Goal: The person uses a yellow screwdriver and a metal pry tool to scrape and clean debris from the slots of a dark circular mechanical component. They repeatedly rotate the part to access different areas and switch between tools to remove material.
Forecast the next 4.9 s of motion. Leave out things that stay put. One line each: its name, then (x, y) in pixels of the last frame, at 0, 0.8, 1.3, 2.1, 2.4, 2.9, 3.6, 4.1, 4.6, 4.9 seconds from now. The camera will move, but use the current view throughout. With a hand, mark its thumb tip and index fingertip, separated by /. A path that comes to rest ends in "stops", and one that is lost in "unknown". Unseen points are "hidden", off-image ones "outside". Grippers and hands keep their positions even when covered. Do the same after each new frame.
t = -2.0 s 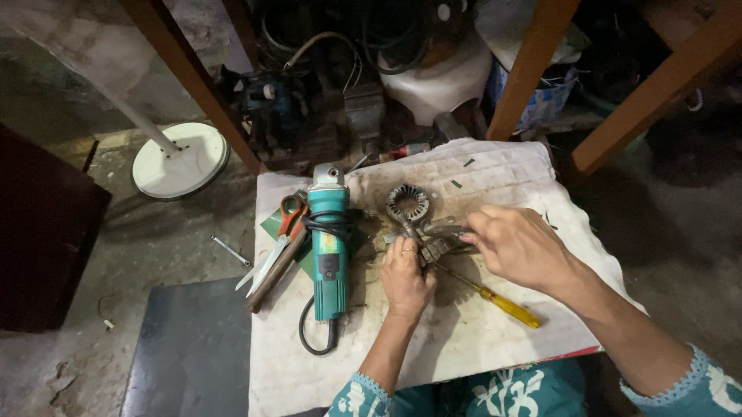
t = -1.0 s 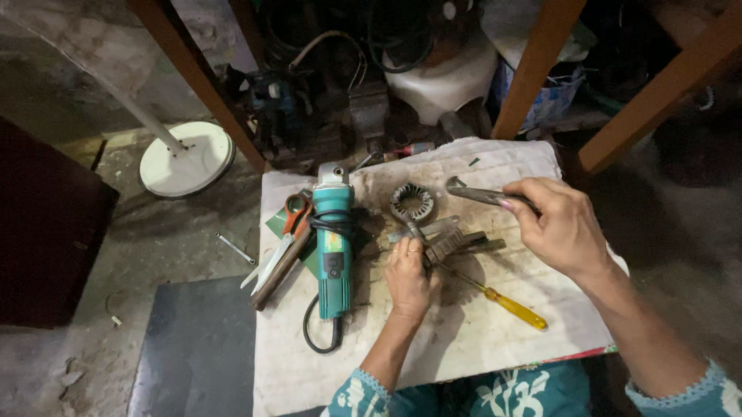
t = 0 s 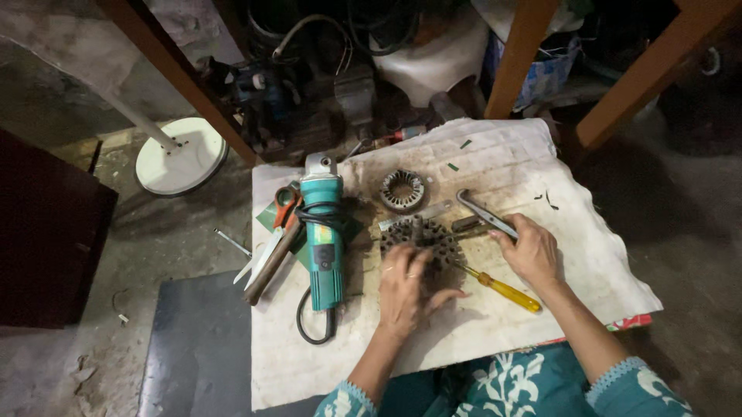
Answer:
dark round slotted motor stator with shaft: (417, 243) (416, 251) (413, 251) (412, 252) (413, 251) (408, 252) (424, 250) (413, 255) (427, 244) (407, 233)
metal pry bar with bent ends: (493, 220) (473, 233) (453, 216) (444, 241) (443, 244) (445, 248) (497, 209) stops
left hand: (453, 294)/(425, 255) (442, 284)/(377, 227) (440, 282)/(374, 230) (440, 283)/(370, 229) (440, 282)/(368, 227) (439, 280)/(364, 227) (423, 245)/(399, 209) (397, 254)/(394, 248) (420, 241)/(409, 234) (400, 241)/(394, 232)
right hand: (493, 233)/(507, 222) (486, 243)/(484, 228) (470, 234)/(472, 218) (458, 257)/(456, 239) (466, 262)/(458, 254) (463, 265)/(458, 251) (513, 214)/(512, 209) (506, 217)/(507, 215) (496, 220)/(504, 215) (493, 218)/(504, 216)

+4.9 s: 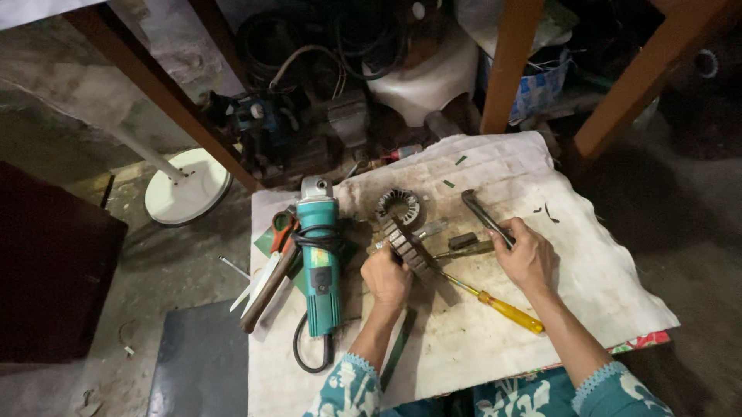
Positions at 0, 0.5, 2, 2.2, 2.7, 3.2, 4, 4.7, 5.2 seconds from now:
dark round slotted motor stator with shaft: (407, 249) (402, 251) (393, 253) (388, 252) (383, 251) (386, 253) (403, 258) (406, 255) (422, 242)
short dark metal tube: (463, 241) (463, 241) (435, 229) hidden hidden hidden (440, 260) (428, 249) (441, 244)
left hand: (400, 257)/(395, 249) (396, 256)/(391, 243) (387, 251)/(386, 239) (384, 247)/(385, 242) (393, 244)/(389, 241) (390, 244)/(386, 243) (410, 255)/(403, 246) (395, 257)/(379, 220) (408, 246)/(406, 205)
right hand: (492, 231)/(502, 229) (491, 232)/(503, 229) (431, 237)/(435, 225) (392, 248)/(391, 238) (388, 239)/(385, 232) (390, 247)/(386, 240) (445, 257)/(438, 230) (433, 262)/(435, 243) (428, 243)/(431, 233)

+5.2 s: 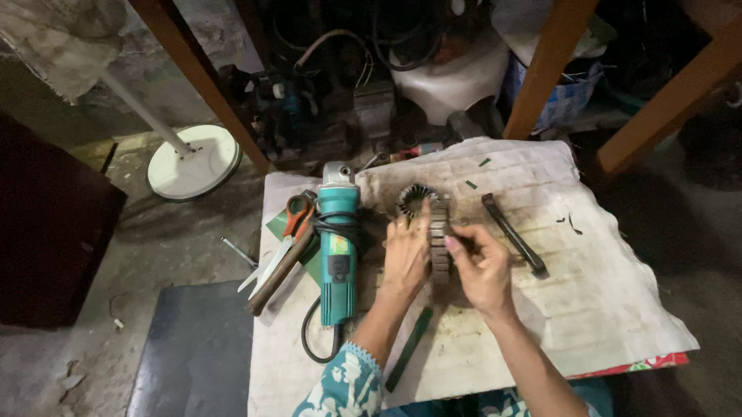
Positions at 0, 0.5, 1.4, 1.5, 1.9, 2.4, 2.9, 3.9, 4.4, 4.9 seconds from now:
metal pry bar with bent ends: (514, 235) (514, 235) (501, 232) (510, 230) (472, 208) (455, 195) (462, 210) (448, 211) (449, 201) (460, 208)
short dark metal tube: (460, 242) (474, 243) (476, 262) stops
left hand: (419, 242)/(422, 200) (458, 280)/(438, 215) (446, 245)/(433, 217) (446, 241)/(434, 218) (442, 249)/(431, 218) (442, 252)/(428, 218) (442, 252)/(431, 218) (440, 245)/(426, 216) stops
right hand: (446, 240)/(449, 230) (461, 239)/(466, 225) (507, 246)/(517, 239) (511, 236)/(522, 237) (484, 220)/(476, 196) (483, 219)/(471, 203) (484, 224)/(475, 211) (468, 227)/(465, 210) (470, 218)/(464, 203) (477, 227)/(477, 213)

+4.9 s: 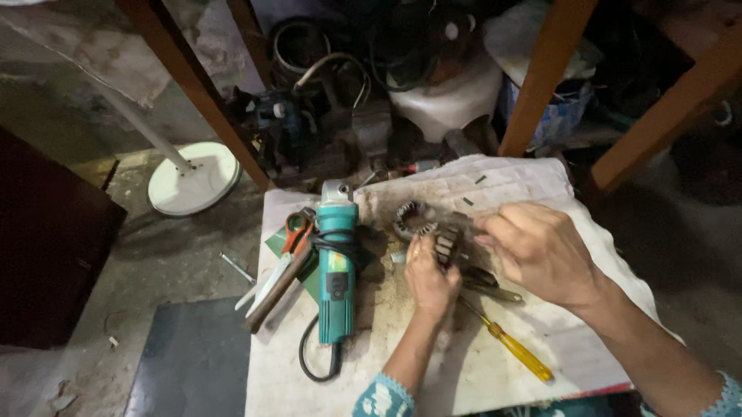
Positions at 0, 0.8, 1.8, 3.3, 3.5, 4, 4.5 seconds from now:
dark round slotted motor stator with shaft: (448, 243) (428, 253) (426, 243) (432, 256) stops
metal pry bar with bent ends: (466, 222) (518, 236) (525, 246) (469, 228) (465, 221) (455, 230) (469, 238)
left hand: (448, 262)/(432, 230) (427, 268)/(416, 246) (438, 231)/(404, 220) (437, 241)/(407, 240) (437, 243)/(401, 235) (441, 241)/(408, 243) (438, 247)/(407, 247)
right hand: (484, 241)/(484, 227) (514, 260)/(519, 247) (508, 267)/(523, 262) (465, 240)/(467, 225) (465, 241)/(467, 225) (460, 235)/(461, 227) (462, 228)/(463, 220)

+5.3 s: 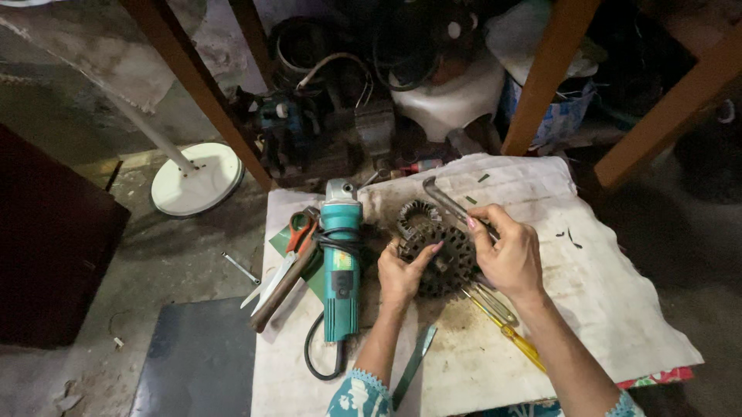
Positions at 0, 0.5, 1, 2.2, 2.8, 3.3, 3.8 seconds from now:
metal pry bar with bent ends: (464, 213) (506, 233) (507, 242) stops
yellow screwdriver: (510, 334) (510, 334) (467, 282) (512, 267) (525, 295) stops
slim olive-handled scraping tool: (494, 302) (494, 302) (494, 302) (494, 302) (498, 292) (454, 255) (451, 251)
left hand: (436, 249)/(418, 243) (417, 249)/(405, 244) (419, 247)/(403, 247) (422, 249)/(404, 243) stops
right hand: (475, 221)/(476, 214) (517, 251)/(526, 246) (473, 301)/(479, 293) (502, 241)/(505, 241) (495, 295)/(509, 293) (464, 263)/(466, 253) (458, 262)/(459, 251)

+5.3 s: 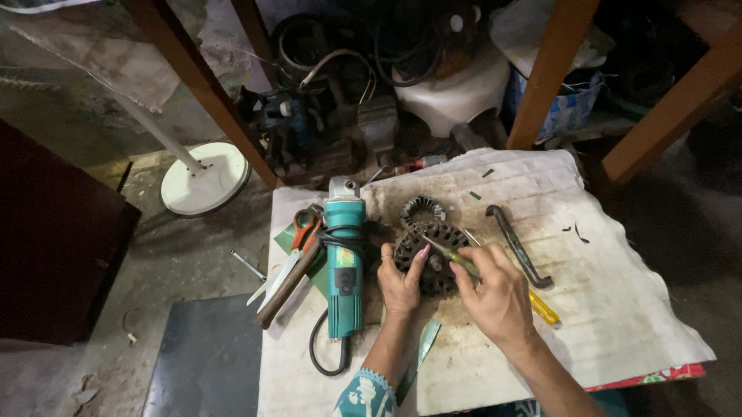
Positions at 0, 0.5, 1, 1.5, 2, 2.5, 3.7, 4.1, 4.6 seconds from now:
dark round slotted motor stator with shaft: (432, 258) (433, 258) (433, 259) (431, 259) (429, 258) (435, 256) (436, 259) (434, 255) (417, 253)
slim olive-handled scraping tool: (454, 256) (458, 253) (457, 254) (446, 248) (437, 247) (431, 257) (456, 237) (468, 234) hidden
right hand: (455, 266)/(462, 251) (459, 261)/(465, 250) (454, 259)/(461, 247) (448, 257)/(451, 246) (436, 255)/(438, 248) (429, 287)/(424, 267) (459, 240)/(454, 234) (468, 238)/(462, 234) (426, 241)/(424, 231)

